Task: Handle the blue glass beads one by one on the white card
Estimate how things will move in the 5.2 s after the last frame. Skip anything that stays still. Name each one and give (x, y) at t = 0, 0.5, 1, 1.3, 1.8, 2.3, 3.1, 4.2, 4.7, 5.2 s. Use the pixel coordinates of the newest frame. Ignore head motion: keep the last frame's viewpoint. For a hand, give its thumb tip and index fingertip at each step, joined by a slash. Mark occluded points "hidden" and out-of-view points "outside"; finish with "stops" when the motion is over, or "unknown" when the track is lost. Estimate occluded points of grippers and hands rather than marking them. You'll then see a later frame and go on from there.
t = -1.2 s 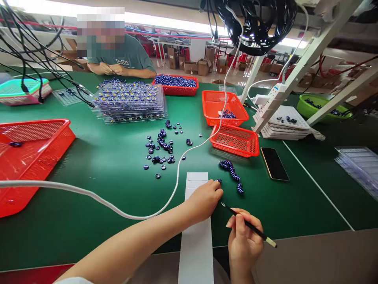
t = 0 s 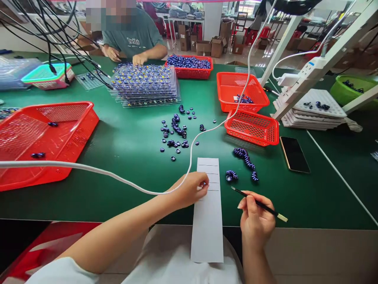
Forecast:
black tweezers with pale end: (259, 204) (225, 193) (226, 194) (227, 197) (227, 198) (228, 197) (245, 197) (247, 200) (240, 199) (234, 198)
blue glass bead: (204, 184) (199, 186) (194, 189) (192, 188) (194, 191) (195, 190) (204, 183) (211, 188) (210, 189) (209, 191)
left hand: (205, 186)/(208, 186) (197, 187)/(201, 186) (198, 188)/(200, 189) (198, 190)/(200, 190) (198, 191)/(200, 192) (198, 192)/(200, 193) (212, 186)/(211, 185) (212, 191)/(219, 185) (210, 202)/(219, 186) (208, 197)/(217, 189)
right hand: (250, 197)/(252, 197) (214, 190)/(217, 191) (214, 191)/(217, 192) (215, 193)/(217, 195) (215, 195)/(216, 196) (215, 194)/(217, 195) (240, 191)/(237, 195) (236, 195)/(239, 196) unknown

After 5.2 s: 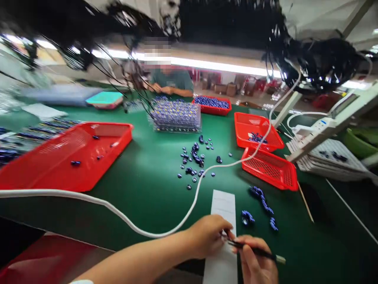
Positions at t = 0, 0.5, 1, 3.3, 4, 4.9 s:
black tweezers with pale end: (255, 251) (269, 253) (264, 257) (248, 260) (263, 257) (257, 254)
right hand: (246, 248)/(249, 247) (253, 243)/(255, 245) (248, 247)/(248, 246) (238, 260)/(234, 253) (249, 248)/(248, 243) (243, 245)/(242, 243)

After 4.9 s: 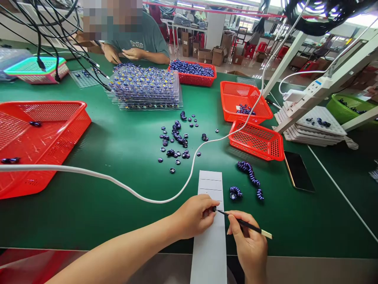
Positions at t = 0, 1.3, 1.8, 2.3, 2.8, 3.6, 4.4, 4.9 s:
black tweezers with pale end: (244, 223) (278, 234) (276, 233) (274, 230) (273, 227) (231, 221) (233, 222) (236, 223)
blue glass bead: (214, 208) (168, 174) stops
blue glass bead: hidden hidden hidden (230, 202) (206, 200) hidden hidden hidden
left hand: (212, 214)/(221, 207) (231, 204)/(235, 201) (228, 202)/(228, 203) (226, 203)/(230, 203) (205, 203)/(211, 200) (192, 226)/(202, 223) stops
right hand: (231, 217)/(230, 215) (267, 222)/(265, 219) (264, 221)/(263, 219) (264, 220)/(262, 217) (261, 218)/(261, 215) (219, 220)/(221, 219) (219, 219)/(221, 219) (224, 221)/(226, 220)

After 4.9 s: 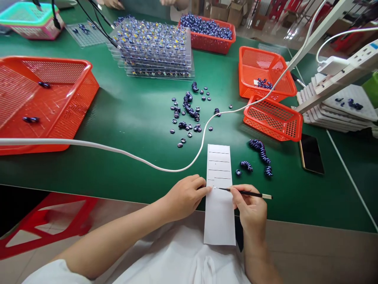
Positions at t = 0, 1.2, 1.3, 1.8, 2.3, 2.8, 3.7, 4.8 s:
black tweezers with pale end: (245, 192) (259, 197) (258, 198) (255, 197) (254, 197) (252, 196) (251, 196) (275, 203)
blue glass bead: hidden (221, 183) (222, 183) (221, 182) (221, 182) (221, 182) (221, 183) (203, 160)
left hand: (204, 190)/(212, 190) (228, 184)/(229, 180) (227, 184)/(228, 180) (228, 184)/(228, 180) (228, 185)/(228, 180) (226, 186)/(228, 180) (225, 185)/(227, 180) (241, 177)/(237, 176)
right hand: (234, 189)/(234, 189) (244, 190)/(245, 189) (243, 190)/(244, 189) (241, 191)/(241, 189) (240, 190)/(241, 188) (239, 191)/(239, 189) (238, 191)/(238, 190) (268, 196)/(269, 197)

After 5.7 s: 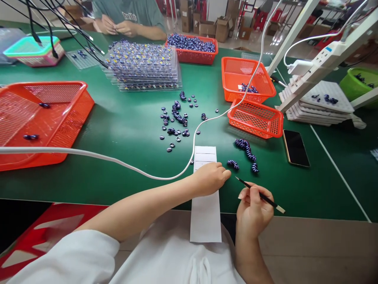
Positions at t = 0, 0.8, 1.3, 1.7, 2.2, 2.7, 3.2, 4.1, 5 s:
black tweezers with pale end: (260, 194) (250, 194) (224, 187) (224, 186) (225, 187) (229, 186) (248, 189) (244, 189) (247, 190)
blue glass bead: hidden (196, 174) hidden hidden hidden hidden (208, 177) (210, 175) (206, 178)
left hand: (222, 178)/(221, 180) (200, 175)/(201, 176) (189, 187)/(196, 186) (190, 187)/(196, 187) (190, 187)/(196, 187) (189, 187)/(196, 187) (209, 182)/(211, 177) (214, 178)/(209, 177) (214, 179)/(215, 180)
right hand: (254, 187)/(254, 190) (238, 186)/(240, 187) (212, 184)/(215, 185) (212, 184)/(215, 185) (212, 184)/(216, 185) (217, 184)/(220, 184) (241, 183)/(243, 185) stops

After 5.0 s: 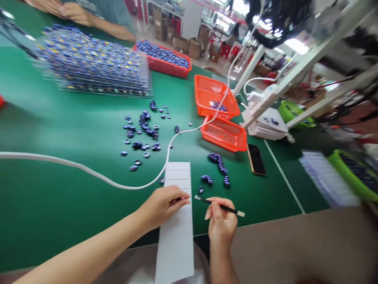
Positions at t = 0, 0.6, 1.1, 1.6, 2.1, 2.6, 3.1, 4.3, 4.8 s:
black tweezers with pale end: (221, 206) (222, 206) (222, 207) (218, 210) (219, 210) (216, 210) (215, 209) (211, 218) (215, 210)
blue glass bead: (179, 199) (173, 190) (182, 196) (186, 198) stops
left hand: (188, 200)/(189, 200) (184, 196)/(185, 192) (184, 200)/(191, 195) (190, 201)/(193, 197) (188, 203)/(192, 195) stops
right hand: (215, 201)/(216, 204) (214, 202)/(217, 203) (212, 203)/(215, 204) (210, 206)/(213, 207) (208, 205)/(211, 205) (203, 205)/(204, 204) (203, 204)/(204, 203) (198, 213)/(196, 210) (203, 204)/(203, 200)

